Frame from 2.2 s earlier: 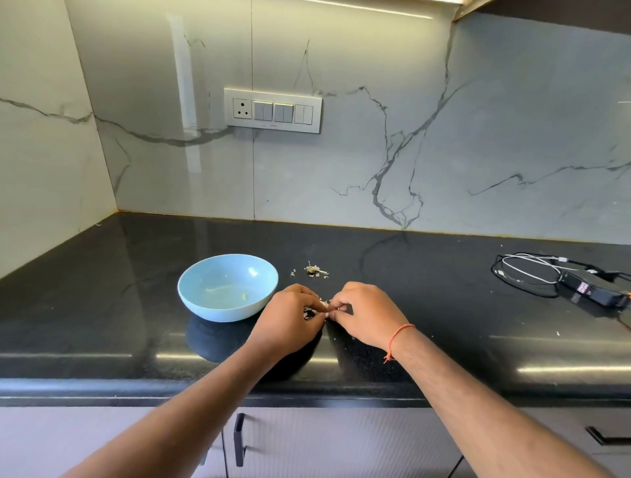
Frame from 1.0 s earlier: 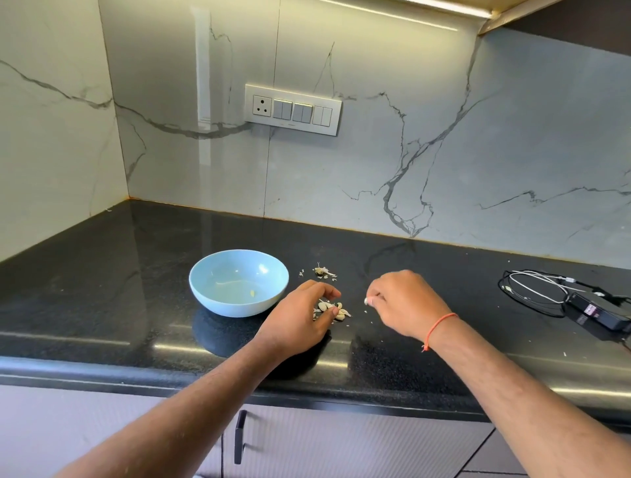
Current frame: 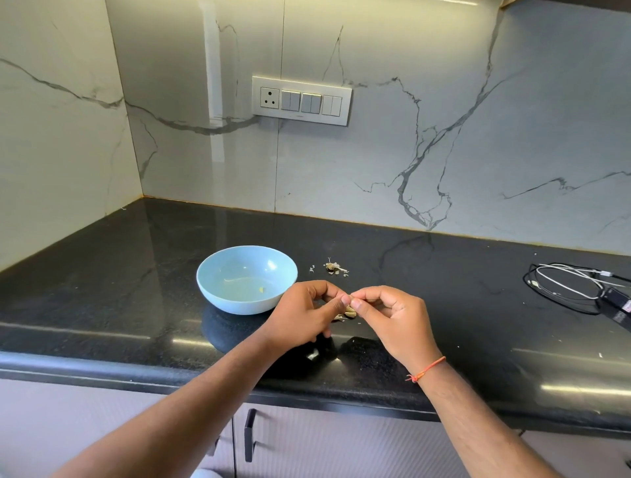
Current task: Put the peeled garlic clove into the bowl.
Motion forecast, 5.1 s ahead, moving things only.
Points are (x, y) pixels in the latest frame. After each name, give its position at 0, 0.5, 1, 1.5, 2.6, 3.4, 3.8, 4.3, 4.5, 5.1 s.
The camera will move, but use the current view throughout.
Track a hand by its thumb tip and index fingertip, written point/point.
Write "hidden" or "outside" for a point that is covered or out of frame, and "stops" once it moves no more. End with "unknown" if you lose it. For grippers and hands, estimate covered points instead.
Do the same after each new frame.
small garlic clove: (349, 300) (349, 293) (370, 300) (352, 305) (350, 305) (358, 296) (360, 294) (356, 301) (356, 301) (362, 308)
left hand: (348, 297)/(346, 306) (347, 296)/(345, 304) (345, 302)/(346, 299) (349, 305)/(349, 304) (344, 298)/(347, 307) (324, 260)/(329, 262) (337, 254)/(346, 253) (357, 306)/(357, 303) (353, 307)/(355, 306) (356, 311)/(358, 312)
right hand: (356, 304)/(354, 301) (357, 302)/(356, 295) (370, 305)/(369, 309) (357, 305)/(352, 310) (357, 306)/(354, 305) (364, 298)/(362, 296) (367, 295)/(364, 294) (363, 302)/(360, 301) (362, 303)/(359, 303) (368, 302)/(362, 308)

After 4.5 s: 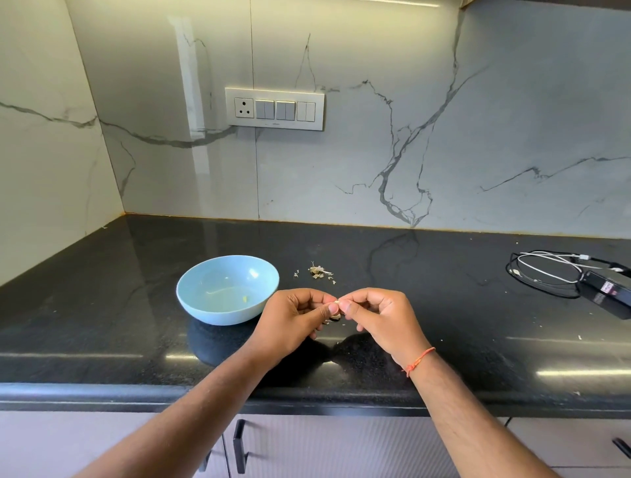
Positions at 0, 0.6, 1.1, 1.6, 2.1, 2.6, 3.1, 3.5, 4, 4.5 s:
small garlic clove: (337, 303) (343, 310) (347, 318) (338, 306) (339, 305) (339, 305) (338, 313) (340, 310) (337, 308) (335, 310)
left hand: (334, 309)/(336, 308) (337, 313)/(340, 313) (339, 320)/(342, 321) (335, 310)/(334, 307) (334, 307)/(335, 305) (335, 307)/(337, 307) (334, 308)/(335, 315) (332, 302)/(334, 310) (339, 315)/(338, 316) (337, 321)/(334, 325)
right hand: (344, 304)/(340, 304) (350, 303)/(343, 309) (347, 293)/(343, 303) (323, 268)/(320, 268) (340, 269)/(334, 264) (348, 311)/(343, 306) (344, 313)/(342, 312) (349, 309)/(343, 308) (343, 314)/(341, 310) (342, 317)/(337, 312)

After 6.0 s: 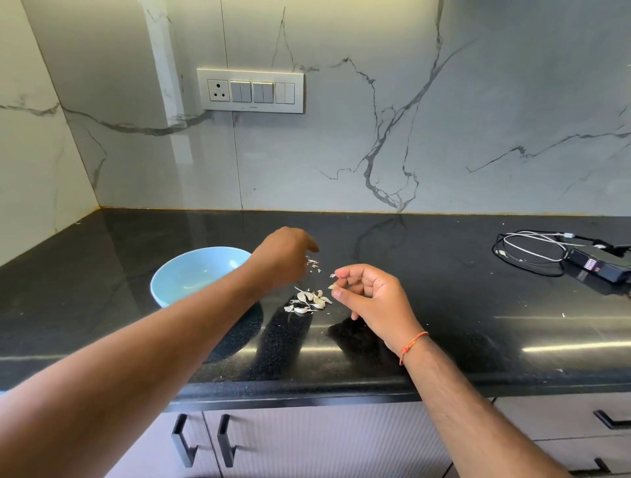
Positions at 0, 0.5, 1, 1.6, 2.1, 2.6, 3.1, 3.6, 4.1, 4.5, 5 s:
small garlic clove: (332, 287) (328, 291) (331, 288) (246, 258) hidden hidden hidden hidden hidden hidden hidden
small garlic clove: hidden hidden hidden hidden hidden hidden (317, 296) (315, 287) (315, 279) (329, 280) (343, 291)
left hand: (301, 257)/(316, 247) (326, 278)/(326, 280) (329, 291)/(329, 287) (238, 257)/(237, 259) (214, 242)/(229, 239) (302, 298)/(308, 277) (300, 291)/(302, 297) (313, 287)/(314, 289) (308, 279)/(311, 290) (309, 284)/(314, 283) (306, 286)/(310, 279)
right hand: (336, 292)/(336, 278) (331, 298)/(328, 275) (335, 292)/(337, 269) (251, 261)/(249, 237) (274, 251)/(272, 254) (328, 295)/(324, 295) (319, 293)/(313, 291) (318, 287)/(324, 290) (313, 286)/(315, 280) (332, 285)/(329, 280) (344, 284)/(341, 288)

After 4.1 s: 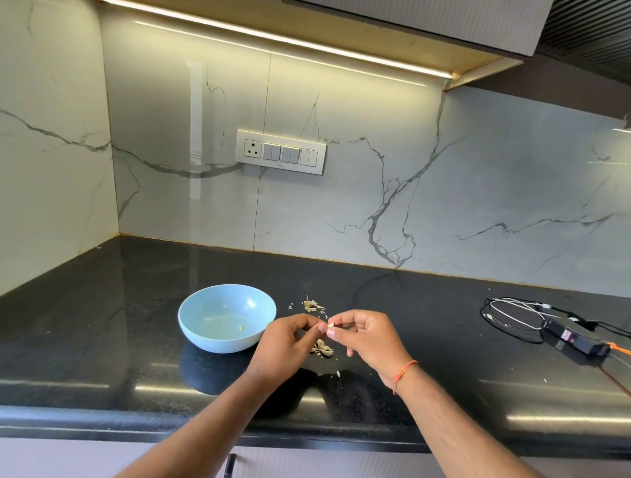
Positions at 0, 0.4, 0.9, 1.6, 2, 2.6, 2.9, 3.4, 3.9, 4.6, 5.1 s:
small garlic clove: (330, 325) (341, 327) (351, 339) (330, 335) (328, 334) (331, 336) (331, 334) (340, 322) (341, 324) (338, 330) (343, 333)
left hand: (325, 324)/(327, 335) (324, 330)/(328, 329) (320, 331)/(324, 325) (331, 337)/(334, 332) (326, 337)/(330, 338) (327, 341)/(329, 345) (327, 338)/(329, 342) (313, 310)/(315, 315) (307, 300)/(323, 293) (334, 333)/(337, 332) (336, 336)/(340, 334)
right hand: (328, 331)/(330, 326) (344, 332)/(341, 327) (353, 332)/(349, 335) (336, 341)/(335, 332) (332, 342)/(330, 335) (339, 336)/(332, 339) (341, 335)/(333, 336) (351, 321)/(342, 327) (350, 322)/(345, 329) (345, 328)/(340, 335) (348, 326)/(341, 334)

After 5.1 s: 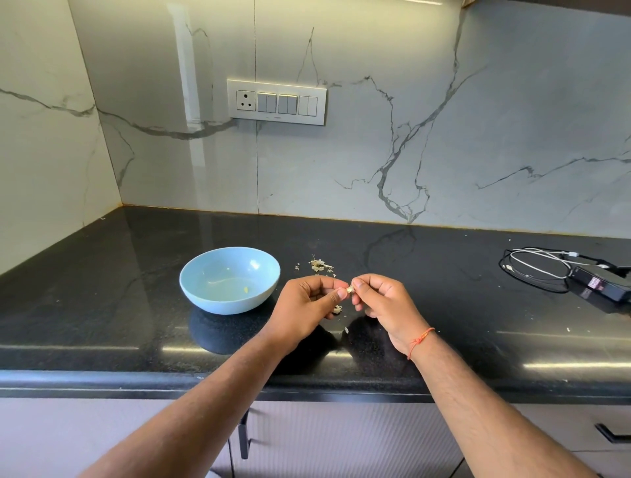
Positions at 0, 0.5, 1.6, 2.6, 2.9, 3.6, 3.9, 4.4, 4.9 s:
small garlic clove: (350, 290) (341, 287) (344, 284) (255, 292) stops
small garlic clove: hidden hidden hidden hidden hidden (329, 310) (335, 300) (343, 284) (354, 279)
left hand: (342, 293)/(346, 291) (337, 290)/(337, 277) (336, 284)/(337, 288) (303, 278)/(312, 271) (308, 283)/(313, 269) (314, 288)/(324, 279) (334, 296)/(340, 291) (337, 286)/(339, 291) (333, 288)/(334, 282)
right hand: (355, 283)/(348, 291) (325, 264)/(323, 263) (349, 285)/(348, 286) (305, 257)/(302, 258) (333, 307)/(334, 305) (330, 311)/(335, 308) (338, 300)/(337, 304) (345, 289)/(347, 275) (355, 290)/(355, 286)

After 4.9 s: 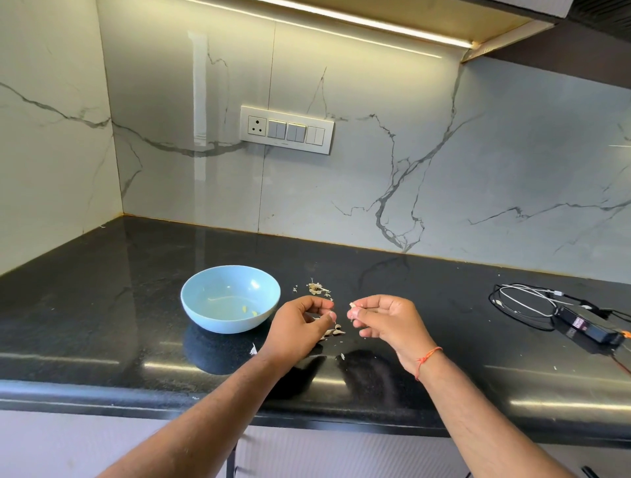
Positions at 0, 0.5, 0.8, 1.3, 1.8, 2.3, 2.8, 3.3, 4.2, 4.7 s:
small garlic clove: (353, 306) (353, 324) (353, 331) (340, 312) (336, 315) (350, 305) (347, 303) (347, 305) stops
left hand: (332, 313)/(333, 307) (331, 319)/(334, 311) (336, 319)/(337, 311) (340, 317)/(341, 318) (333, 319)/(336, 324) (337, 311)/(339, 315) (310, 284)/(311, 287) (336, 301)/(345, 293) (338, 309)/(345, 314) (337, 308)/(345, 311)
right hand: (353, 317)/(353, 312) (357, 320)/(355, 323) (352, 327)/(350, 328) (345, 316)/(343, 311) (340, 321)/(338, 311) (352, 310)/(349, 304) (353, 308)/(348, 303) (352, 308)/(350, 307) (353, 312)/(347, 314) (354, 309)/(346, 315)

